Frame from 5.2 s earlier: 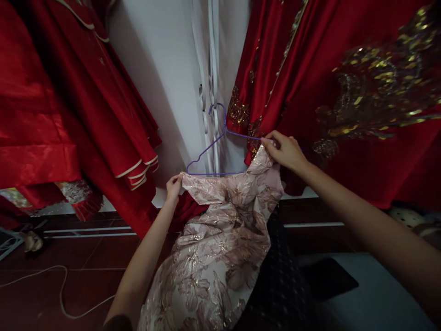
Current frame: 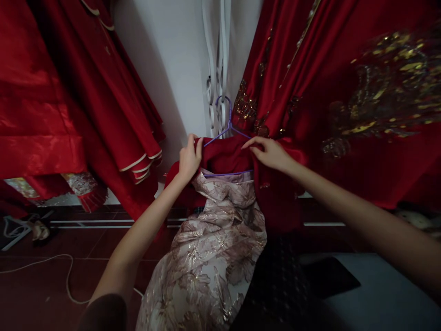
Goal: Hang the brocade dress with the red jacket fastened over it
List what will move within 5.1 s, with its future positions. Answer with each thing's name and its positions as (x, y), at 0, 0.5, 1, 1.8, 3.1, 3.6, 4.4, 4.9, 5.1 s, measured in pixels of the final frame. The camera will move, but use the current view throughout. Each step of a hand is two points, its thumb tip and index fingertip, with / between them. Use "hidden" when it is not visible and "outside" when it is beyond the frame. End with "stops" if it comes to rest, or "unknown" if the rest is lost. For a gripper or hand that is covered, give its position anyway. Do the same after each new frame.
pink floral brocade dress: (214, 246) (210, 273) stops
purple wire hanger: (230, 142) (231, 141) (229, 126) stops
red jacket with jeweled clasps: (241, 164) (244, 164) (234, 183) (236, 182) (236, 181) (237, 179) (237, 183) stops
left hand: (201, 142)/(200, 141) (187, 177)/(188, 175) (234, 152)/(229, 155) (224, 178)/(221, 172) (229, 178)/(229, 178) (219, 212)/(215, 191) (231, 218)/(230, 205) (207, 196)/(204, 189) (208, 196)/(206, 189)
right hand: (253, 147)/(249, 143) (266, 148)/(269, 150) (230, 170)/(231, 173) (232, 181)/(232, 174) (235, 176)/(232, 169) (243, 207)/(236, 185) (243, 194)/(230, 185) (222, 197)/(215, 193) (215, 194)/(212, 187)

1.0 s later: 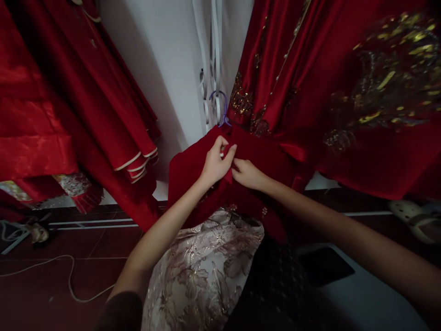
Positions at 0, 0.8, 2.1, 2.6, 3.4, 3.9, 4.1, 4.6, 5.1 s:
left hand: (230, 149)/(225, 152) (221, 175)/(218, 168) (226, 175)/(226, 175) (217, 209)/(212, 188) (228, 215)/(228, 201) (204, 193)/(201, 186) (206, 193)/(203, 187) (207, 190)/(205, 185) (206, 189)/(206, 186)
right hand: (227, 166)/(227, 170) (228, 178)/(229, 171) (231, 172)/(229, 166) (240, 203)/(233, 181) (239, 191)/(226, 182) (219, 194)/(212, 190) (212, 191)/(209, 184) (211, 186)/(207, 183) (212, 185)/(213, 183)

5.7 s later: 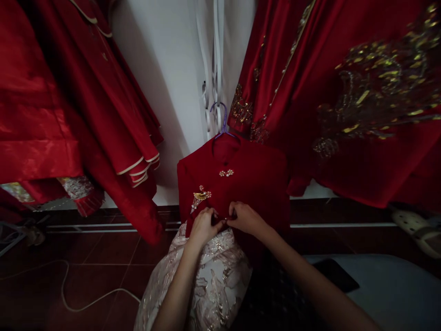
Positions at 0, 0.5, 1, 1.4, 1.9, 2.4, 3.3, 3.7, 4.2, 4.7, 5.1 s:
left hand: (222, 223)/(220, 218) (222, 217)/(222, 211) (225, 215)/(227, 214) (225, 216)/(225, 212) (226, 221)/(224, 218) (223, 220)/(223, 219) (205, 193)/(207, 190) (225, 180)/(224, 177) (232, 176)/(230, 172) (227, 174)/(224, 173) (198, 163)/(201, 146)
right hand: (230, 220)/(231, 216) (235, 207)/(238, 204) (231, 211)/(231, 208) (232, 211)/(232, 207) (238, 209)/(236, 206) (228, 217)/(226, 215) (232, 220)/(230, 218) (243, 227)/(240, 224) (248, 222)/(242, 219) (239, 168)/(233, 158) (230, 159)/(249, 156)

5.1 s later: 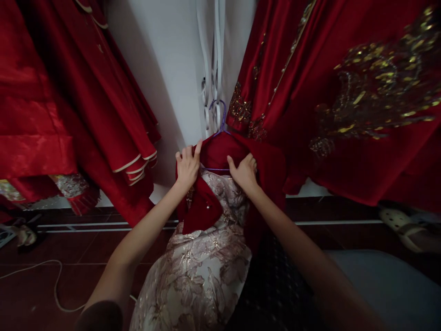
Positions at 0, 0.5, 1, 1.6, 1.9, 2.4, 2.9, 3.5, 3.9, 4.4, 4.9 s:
pink floral brocade dress: (207, 257) (207, 257) (209, 242) (210, 240) (210, 240) (211, 247) (215, 249) (215, 250) (216, 248) (218, 242) (215, 243)
purple wire hanger: (223, 130) (223, 130) (223, 130) (223, 130) (223, 130) (222, 145) (221, 148) (221, 148) (222, 147) (227, 142) (227, 144)
red jacket with jeweled clasps: (229, 177) (232, 158) (232, 196) (191, 199) stops
left hand: (196, 160)/(200, 144) (181, 161)/(181, 154) (185, 196)/(185, 194) (189, 157)/(187, 165) (181, 172)/(178, 181) (235, 182)/(233, 182) (236, 193)/(230, 196) (233, 191)/(229, 193) (243, 192)/(236, 197) (193, 167)/(198, 168) (179, 172)/(184, 173)

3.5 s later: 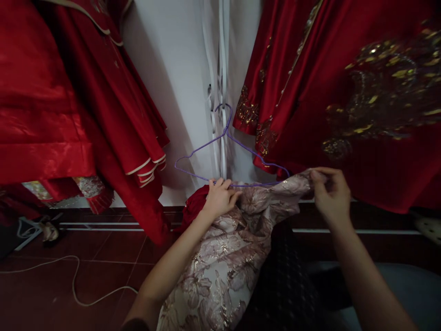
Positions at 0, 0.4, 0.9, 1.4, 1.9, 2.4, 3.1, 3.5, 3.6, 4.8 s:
pink floral brocade dress: (220, 253) (221, 251) (223, 245) (221, 246) (219, 244) (218, 244) (223, 244) (219, 246) (218, 246) (215, 245)
purple wire hanger: (227, 152) (228, 151) (234, 146) stops
red jacket with jeweled clasps: (196, 204) (196, 204) (196, 204) (196, 204) (196, 204) (192, 206) (211, 183) (208, 178) (204, 180) (224, 168)
left hand: (240, 194)/(236, 196) (251, 196)/(243, 200) (200, 171)/(205, 171) (187, 175)/(191, 176) (190, 161)/(195, 162) (187, 192)/(185, 194) (213, 145)/(208, 143) (204, 148)/(204, 152) (201, 148)/(203, 151) (209, 152)/(208, 156)
right hand: (314, 176)/(315, 171) (285, 157)/(282, 155) (280, 142)/(281, 141) (281, 140)/(281, 138) (276, 146)/(277, 145) (275, 145)/(276, 145) (265, 143)/(274, 153) (247, 153)/(255, 160) (239, 162)/(242, 167) (297, 143)/(291, 137)

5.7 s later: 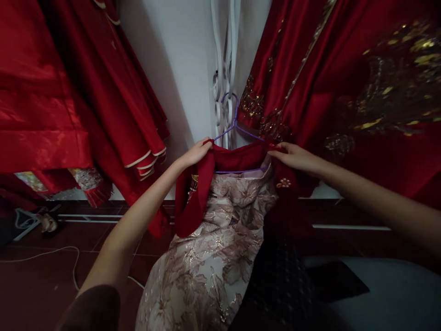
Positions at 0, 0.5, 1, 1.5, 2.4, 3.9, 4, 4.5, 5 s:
pink floral brocade dress: (214, 243) (219, 245) (217, 265) stops
purple wire hanger: (235, 140) (237, 140) (236, 125) stops
red jacket with jeweled clasps: (233, 164) (240, 166) (240, 179) stops
left hand: (212, 145)/(210, 149) (216, 147)/(215, 151) (223, 167)/(221, 164) (235, 176)/(229, 167) (237, 178)/(238, 176) (232, 191)/(239, 178) (229, 190)/(235, 182) (210, 193)/(207, 186) (208, 190)/(208, 185)
right hand: (267, 153)/(269, 154) (269, 135)/(271, 145) (236, 171)/(238, 164) (243, 181)/(243, 171) (244, 175)/(240, 165) (256, 195)/(252, 181) (249, 198)/(243, 181) (217, 193)/(217, 178) (216, 188)/(212, 175)

